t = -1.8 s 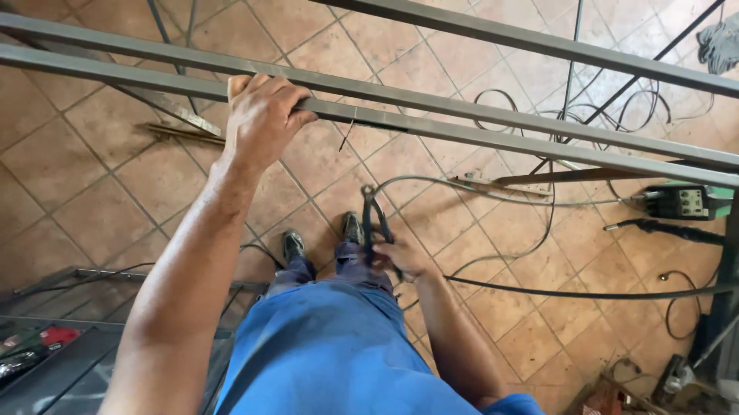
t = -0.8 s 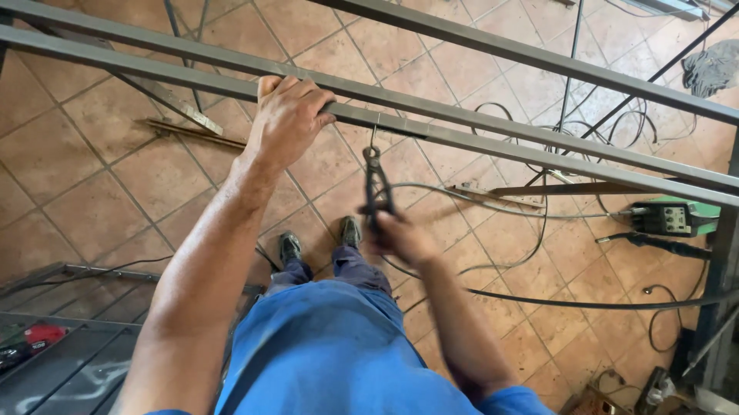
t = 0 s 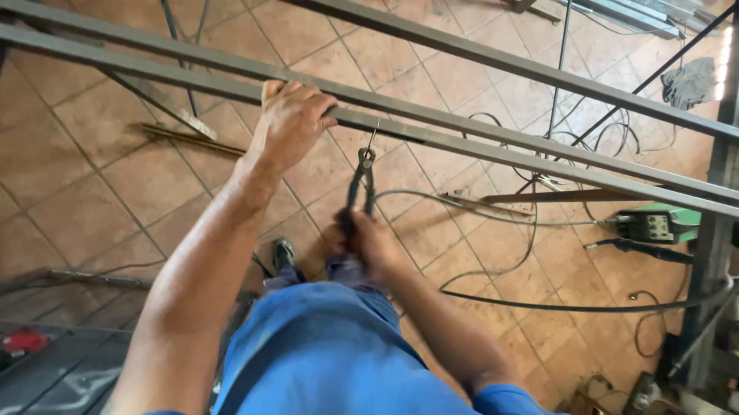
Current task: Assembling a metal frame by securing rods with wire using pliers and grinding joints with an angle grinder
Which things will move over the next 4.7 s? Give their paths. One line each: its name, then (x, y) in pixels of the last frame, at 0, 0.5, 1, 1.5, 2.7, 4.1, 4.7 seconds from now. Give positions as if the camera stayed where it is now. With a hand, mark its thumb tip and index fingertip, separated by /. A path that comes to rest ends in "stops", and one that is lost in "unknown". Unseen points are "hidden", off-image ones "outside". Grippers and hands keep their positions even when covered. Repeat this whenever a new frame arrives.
black-handled pincers: (359, 194) (377, 197) (405, 188) (320, 194) (414, 179) (490, 340) (640, 390)
left hand: (334, 125)/(333, 103) (334, 125)/(330, 104) (332, 122)/(330, 105) (337, 125)/(331, 106) (331, 121)/(328, 103) (473, 348)/(482, 333) (639, 390)/(633, 384)
right hand: (355, 208)/(339, 220) (377, 215)/(375, 211) (413, 204)/(410, 200) (301, 195)/(289, 191) (420, 193)/(414, 191) (465, 350)/(471, 340) (616, 413)/(660, 413)

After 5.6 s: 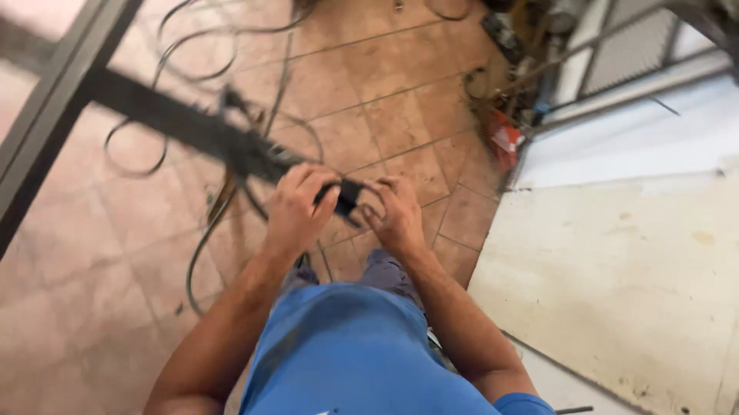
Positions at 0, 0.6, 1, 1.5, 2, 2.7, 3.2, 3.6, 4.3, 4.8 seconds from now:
brass-coloured mortise lock: hidden hidden outside outside outside (711, 50) (533, 298) outside outside outside
left hand: (340, 186)/(338, 178) (630, 162)/(629, 160) (683, 102)/(683, 103) outside outside (736, 52)/(705, 28) (546, 312)/(498, 304) outside outside outside
right hand: (363, 207)/(366, 181) (602, 194)/(607, 186) (667, 135)/(669, 131) outside outside/(736, 29) (719, 58)/(720, 59) (550, 276)/(548, 272) (380, 388)/(379, 375) outside outside

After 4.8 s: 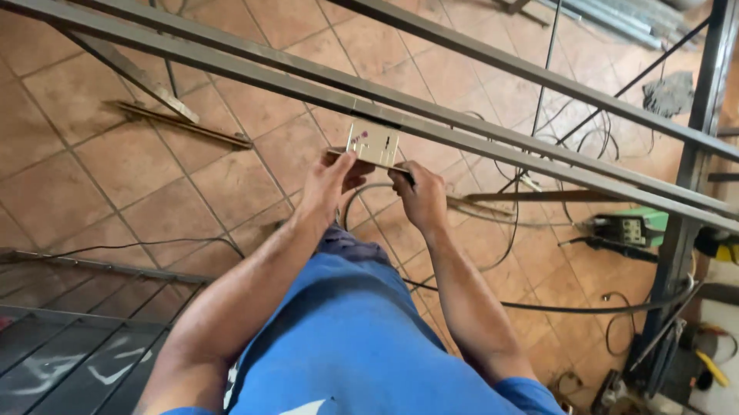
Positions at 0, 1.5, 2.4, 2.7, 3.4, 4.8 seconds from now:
brass-coloured mortise lock: (373, 143) (370, 134) (376, 155) (372, 163) (351, 133) (351, 128)
left hand: (355, 153)/(352, 152) (350, 134)/(344, 137) (352, 142)/(360, 128) (359, 155)/(361, 149) (335, 120)/(332, 122) (340, 111)/(334, 116)
right hand: (390, 174)/(393, 175) (388, 158)/(393, 161) (393, 157)/(394, 154) (392, 155)/(390, 157) (361, 144)/(354, 156) (393, 118)/(381, 127)

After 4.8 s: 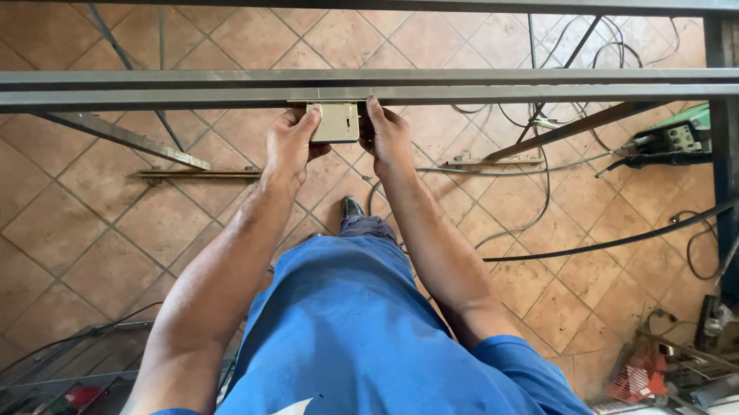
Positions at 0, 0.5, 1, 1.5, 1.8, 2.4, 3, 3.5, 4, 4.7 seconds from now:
brass-coloured mortise lock: (333, 121) (334, 122) (334, 123) (368, 172) (466, 205) outside outside outside outside hidden
left hand: (316, 108)/(313, 115) (318, 109)/(315, 117) (319, 109)/(315, 118) (357, 161)/(354, 159) (456, 197)/(454, 190) outside outside outside outside outside
right hand: (370, 97)/(363, 112) (371, 97)/(365, 114) (371, 97)/(366, 117) (376, 176)/(379, 169) (462, 219)/(473, 207) outside outside outside outside outside

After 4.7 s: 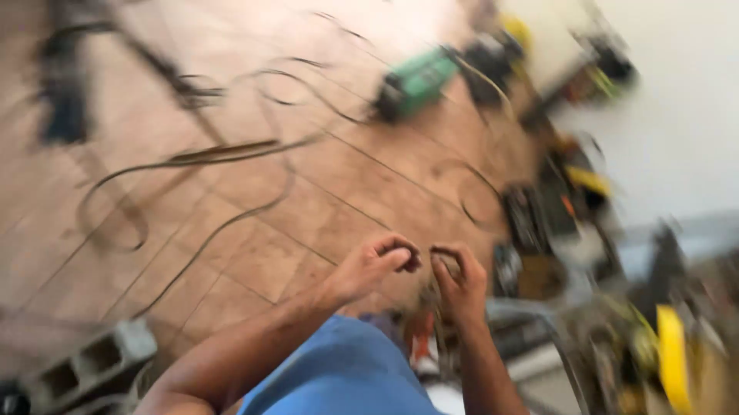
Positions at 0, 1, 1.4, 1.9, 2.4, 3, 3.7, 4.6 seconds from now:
left hand: (410, 254)/(420, 250) outside outside outside outside outside outside outside
right hand: (433, 257)/(433, 249) outside outside outside outside outside outside outside

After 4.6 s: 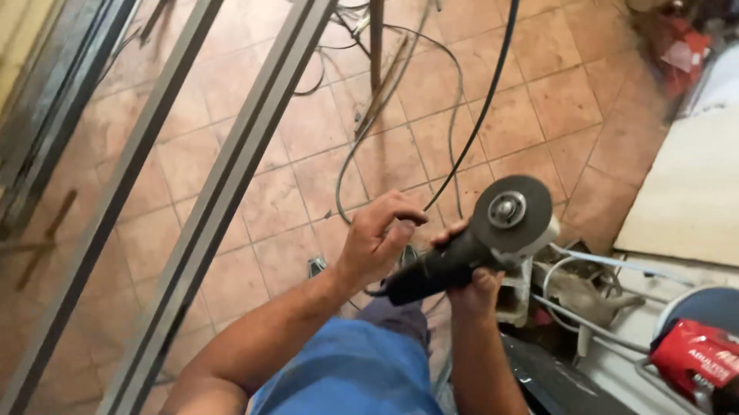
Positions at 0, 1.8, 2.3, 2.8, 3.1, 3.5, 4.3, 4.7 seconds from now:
angle grinder: (473, 246) hidden hidden (118, 165) (86, 175) (28, 249) outside outside
square-tube steel frame: (167, 329) (167, 329) (167, 329) (167, 329) (167, 329) (167, 329) (176, 289) (108, 284)
left hand: (417, 222)/(428, 215) (159, 111)/(175, 130) (61, 22)/(70, 39) outside outside (104, 185)/(110, 191) (198, 253)/(206, 254) (145, 245)/(156, 252)

